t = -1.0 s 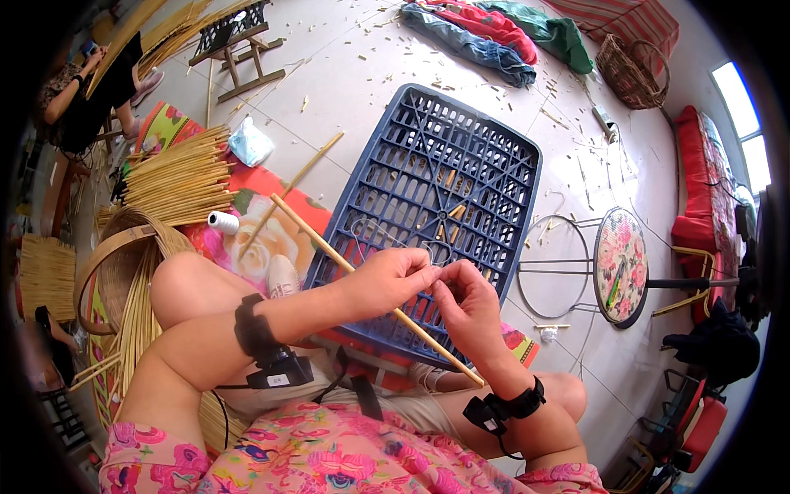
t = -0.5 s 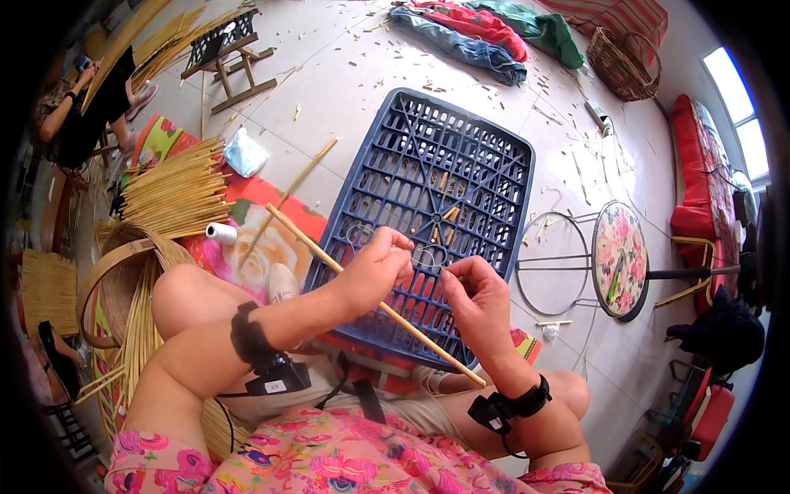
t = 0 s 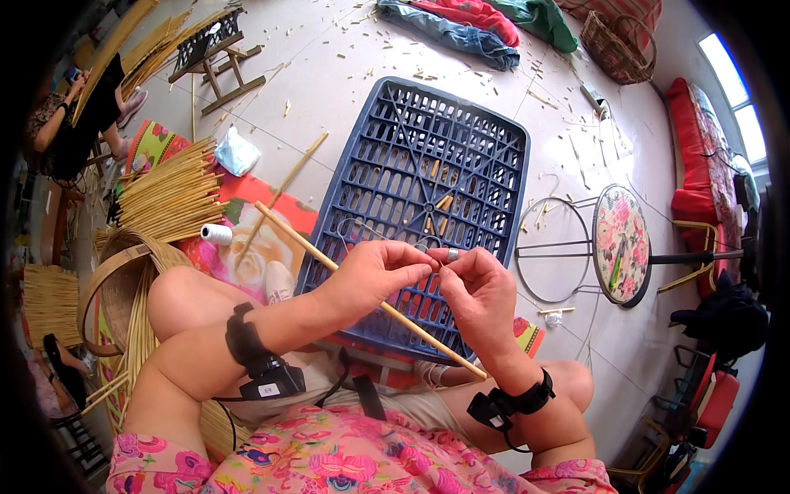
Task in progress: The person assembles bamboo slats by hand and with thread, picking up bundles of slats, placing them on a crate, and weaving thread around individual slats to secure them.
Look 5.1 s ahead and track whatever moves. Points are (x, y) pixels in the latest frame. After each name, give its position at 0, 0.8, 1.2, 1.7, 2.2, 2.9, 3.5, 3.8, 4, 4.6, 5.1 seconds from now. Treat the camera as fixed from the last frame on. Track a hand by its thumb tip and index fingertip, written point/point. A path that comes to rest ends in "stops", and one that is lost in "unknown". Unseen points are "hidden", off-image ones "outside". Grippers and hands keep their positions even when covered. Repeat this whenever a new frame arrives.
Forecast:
left hand: (426, 268)/(433, 267) (428, 276)/(436, 269) (426, 275)/(433, 269) (426, 276)/(434, 269) (426, 274)/(433, 268) (424, 275)/(432, 271) (425, 278)/(431, 273) (424, 276)/(432, 270) (424, 276)/(433, 269) (421, 269)/(429, 254) (418, 266)/(418, 262)
right hand: (442, 269)/(446, 274) (440, 278)/(445, 283) (443, 280)/(443, 286) (440, 278)/(446, 285) (437, 277)/(444, 283) (438, 275)/(443, 282) (439, 275)/(440, 280) (438, 271)/(440, 277) (438, 269)/(438, 274) (437, 265)/(431, 265) (429, 273)/(424, 272)

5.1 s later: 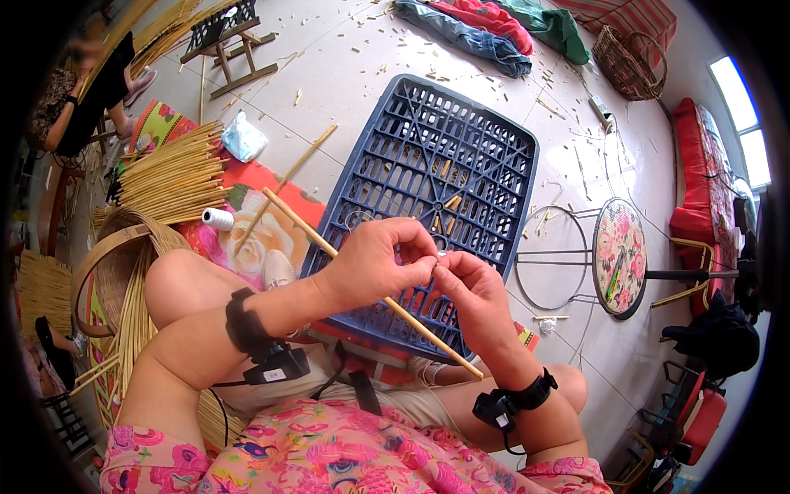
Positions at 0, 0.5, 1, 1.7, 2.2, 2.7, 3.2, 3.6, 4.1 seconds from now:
thin white thread: (438, 257) (435, 251) (441, 237) (444, 202) (470, 191) hidden hidden hidden hidden
left hand: (428, 263)/(427, 259) (422, 242)/(431, 235) (429, 235)/(430, 246) (380, 182)/(379, 191) (366, 179)/(366, 188) (392, 173)/(367, 121) (129, 307)/(130, 301) (154, 330)/(154, 326) (155, 347)/(144, 349)
right hand: (438, 271)/(433, 270) (440, 265)/(432, 265) (446, 258)/(450, 236) (524, 217)/(521, 215) (613, 218)/(609, 212) (594, 209)/(587, 197) (571, 213)/(566, 209) (549, 209)/(546, 209) (538, 210)/(534, 211)

